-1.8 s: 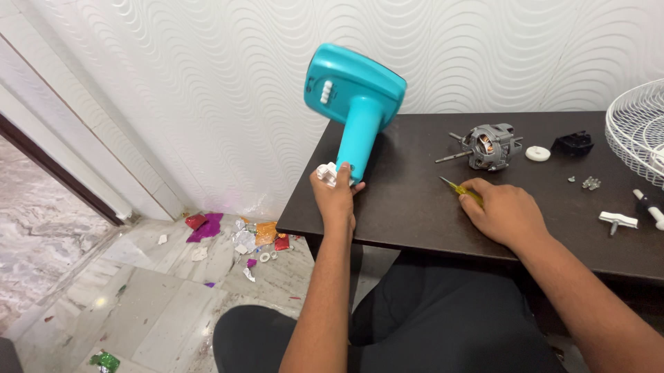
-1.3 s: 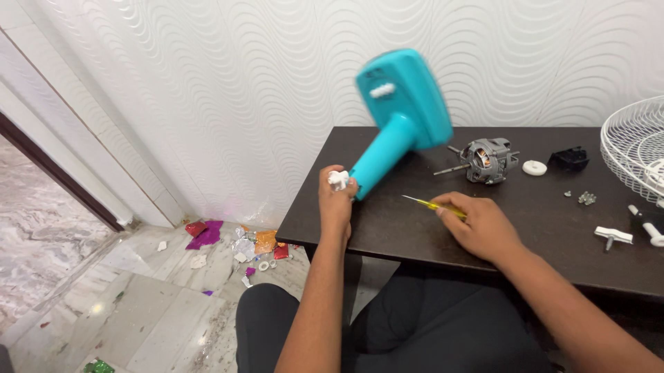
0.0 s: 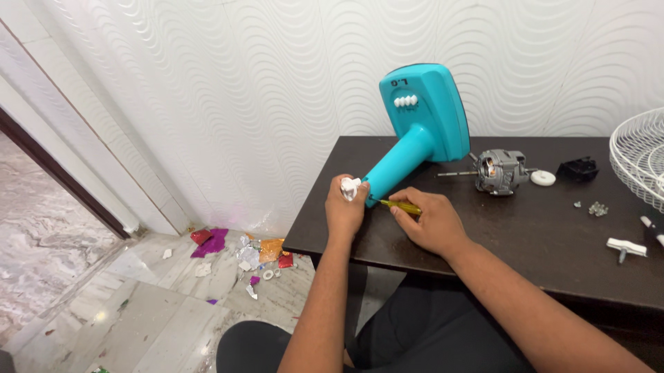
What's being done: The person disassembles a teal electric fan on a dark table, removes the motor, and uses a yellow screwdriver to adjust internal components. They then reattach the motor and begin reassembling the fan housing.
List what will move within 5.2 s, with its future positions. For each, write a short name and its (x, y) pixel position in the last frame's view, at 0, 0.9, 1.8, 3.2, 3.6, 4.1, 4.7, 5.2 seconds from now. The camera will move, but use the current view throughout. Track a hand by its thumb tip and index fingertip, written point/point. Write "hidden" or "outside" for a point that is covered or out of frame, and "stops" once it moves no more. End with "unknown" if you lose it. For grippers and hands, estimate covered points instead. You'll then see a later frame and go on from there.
right hand: (394, 210)/(394, 200) (394, 210)/(394, 199) (392, 215)/(392, 206) (392, 205)/(406, 207) (391, 204)/(403, 205) (395, 200)/(402, 201) (394, 217)/(390, 205) (396, 214)/(392, 203)

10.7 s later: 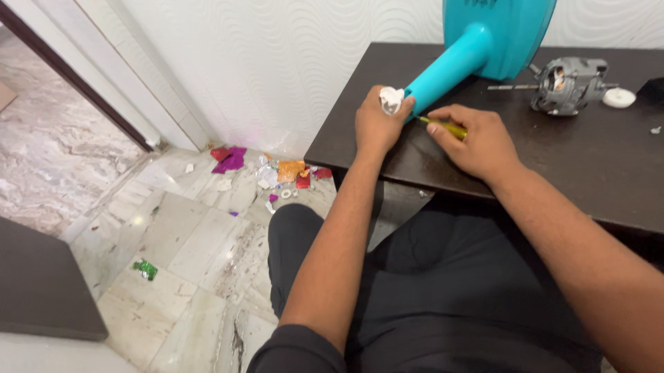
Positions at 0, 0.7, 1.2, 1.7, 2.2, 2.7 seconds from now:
teal fan base with neck: (475, 40) (479, 36) (480, 35) (482, 34) (488, 33) (491, 28)
yellow screwdriver: (439, 124) (442, 124) (446, 123) (467, 119) (457, 121) (455, 120)
left hand: (413, 98)/(393, 94) (414, 93)/(392, 92) (418, 99)/(395, 100) (419, 105)/(396, 100) (420, 88)/(398, 102) (366, 97)/(366, 85)
right hand: (433, 127)/(433, 115) (430, 126)/(428, 113) (437, 124)/(431, 113) (457, 112)/(456, 106) (448, 133)/(447, 120) (450, 132)/(447, 121)

